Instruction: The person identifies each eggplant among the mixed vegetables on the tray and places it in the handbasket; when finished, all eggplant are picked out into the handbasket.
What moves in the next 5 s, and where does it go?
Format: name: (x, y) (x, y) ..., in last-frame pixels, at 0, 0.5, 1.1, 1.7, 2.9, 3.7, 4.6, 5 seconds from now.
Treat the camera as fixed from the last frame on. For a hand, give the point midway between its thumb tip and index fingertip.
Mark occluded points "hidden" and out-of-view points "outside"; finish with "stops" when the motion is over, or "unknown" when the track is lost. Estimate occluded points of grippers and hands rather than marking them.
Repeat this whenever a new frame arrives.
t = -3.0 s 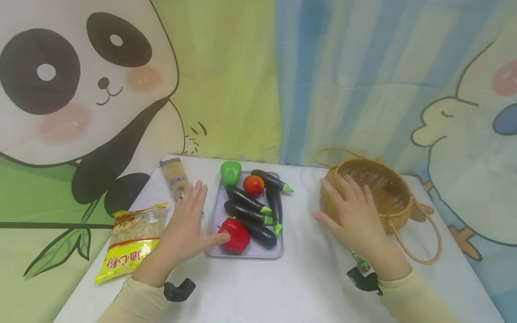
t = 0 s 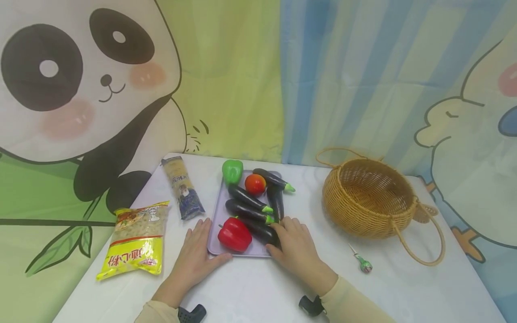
dark purple eggplant with green stem: (263, 232) (264, 226) (279, 213) (318, 186) (383, 183) (369, 187) (360, 198) (366, 201)
right hand: (267, 238) (273, 235) (290, 222) (330, 198) (394, 197) (380, 197) (372, 198) (372, 188)

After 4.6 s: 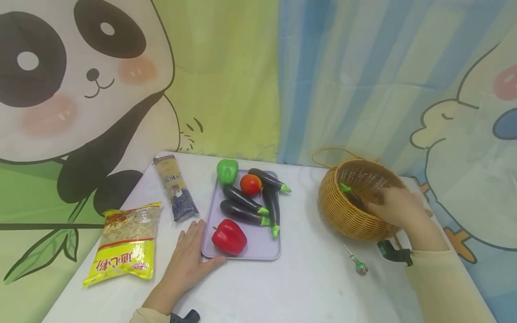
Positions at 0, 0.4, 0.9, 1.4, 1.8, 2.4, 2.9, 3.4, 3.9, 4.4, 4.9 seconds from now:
dark purple eggplant with green stem: (243, 214) (243, 214) (243, 214) (243, 214) (243, 214) (243, 214) (243, 214) (243, 215) (245, 218) (253, 215) (268, 206)
right hand: (368, 200) (369, 189) (343, 183) (305, 190) (282, 203) (259, 219) (254, 223) (255, 225) (257, 225) (266, 223) (280, 215)

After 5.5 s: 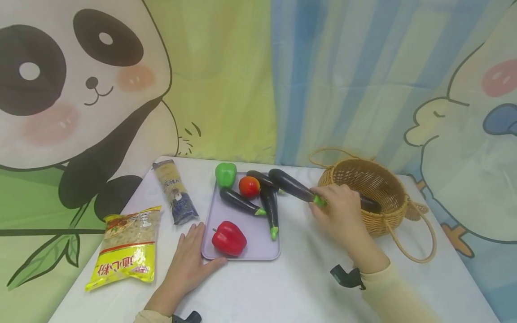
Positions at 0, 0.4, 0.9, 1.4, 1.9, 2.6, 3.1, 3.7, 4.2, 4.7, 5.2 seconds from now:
dark purple eggplant with green stem: (294, 187) (325, 177) (354, 176) (361, 181) (356, 193) (354, 198) hidden hidden hidden hidden hidden
right hand: (310, 199) (339, 188) (369, 187) (376, 192) (368, 197) (366, 194) (357, 178) (314, 186) (283, 201) (271, 214) (269, 221)

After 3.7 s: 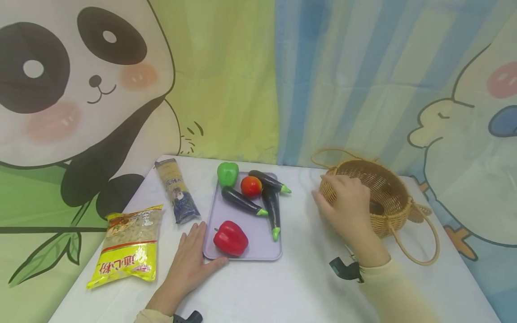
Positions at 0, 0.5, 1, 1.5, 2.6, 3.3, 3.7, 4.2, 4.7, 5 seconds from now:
dark purple eggplant with green stem: (272, 208) (272, 208) (272, 208) (272, 208) (262, 213) (271, 208) (274, 204) (282, 198) (292, 190) (299, 188)
right hand: (317, 186) (285, 201) (273, 214) (271, 221) (272, 224) (280, 217) (284, 215) (292, 210) (302, 203) (310, 200)

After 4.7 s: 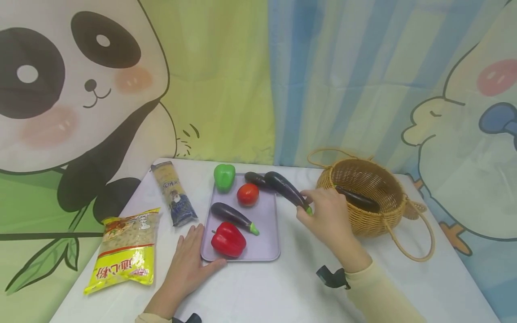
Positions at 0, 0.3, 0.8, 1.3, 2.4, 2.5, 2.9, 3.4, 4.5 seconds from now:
dark purple eggplant with green stem: (288, 190) (295, 188) (309, 183) (324, 179) (350, 177) (353, 178) (356, 183) (356, 188) (351, 193)
right hand: (299, 203) (307, 200) (319, 195) (335, 191) (361, 190) (364, 190) (369, 191) (369, 191) (348, 179)

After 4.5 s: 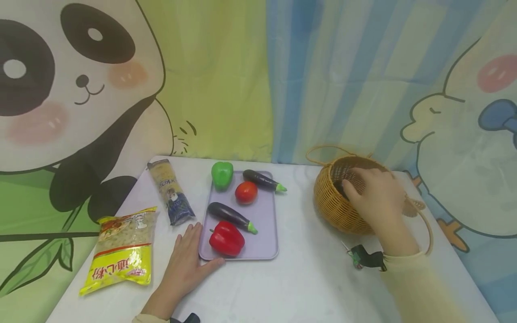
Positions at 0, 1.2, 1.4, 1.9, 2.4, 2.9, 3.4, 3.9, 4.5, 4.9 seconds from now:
dark purple eggplant with green stem: (231, 215) (231, 215) (231, 215) (231, 215) (231, 216) (231, 216) (236, 216) (245, 210) (255, 203) (263, 198)
right hand: (348, 177) (265, 198) (257, 206) (248, 218) (243, 224) (244, 226) (249, 225) (260, 220) (269, 214) (277, 210)

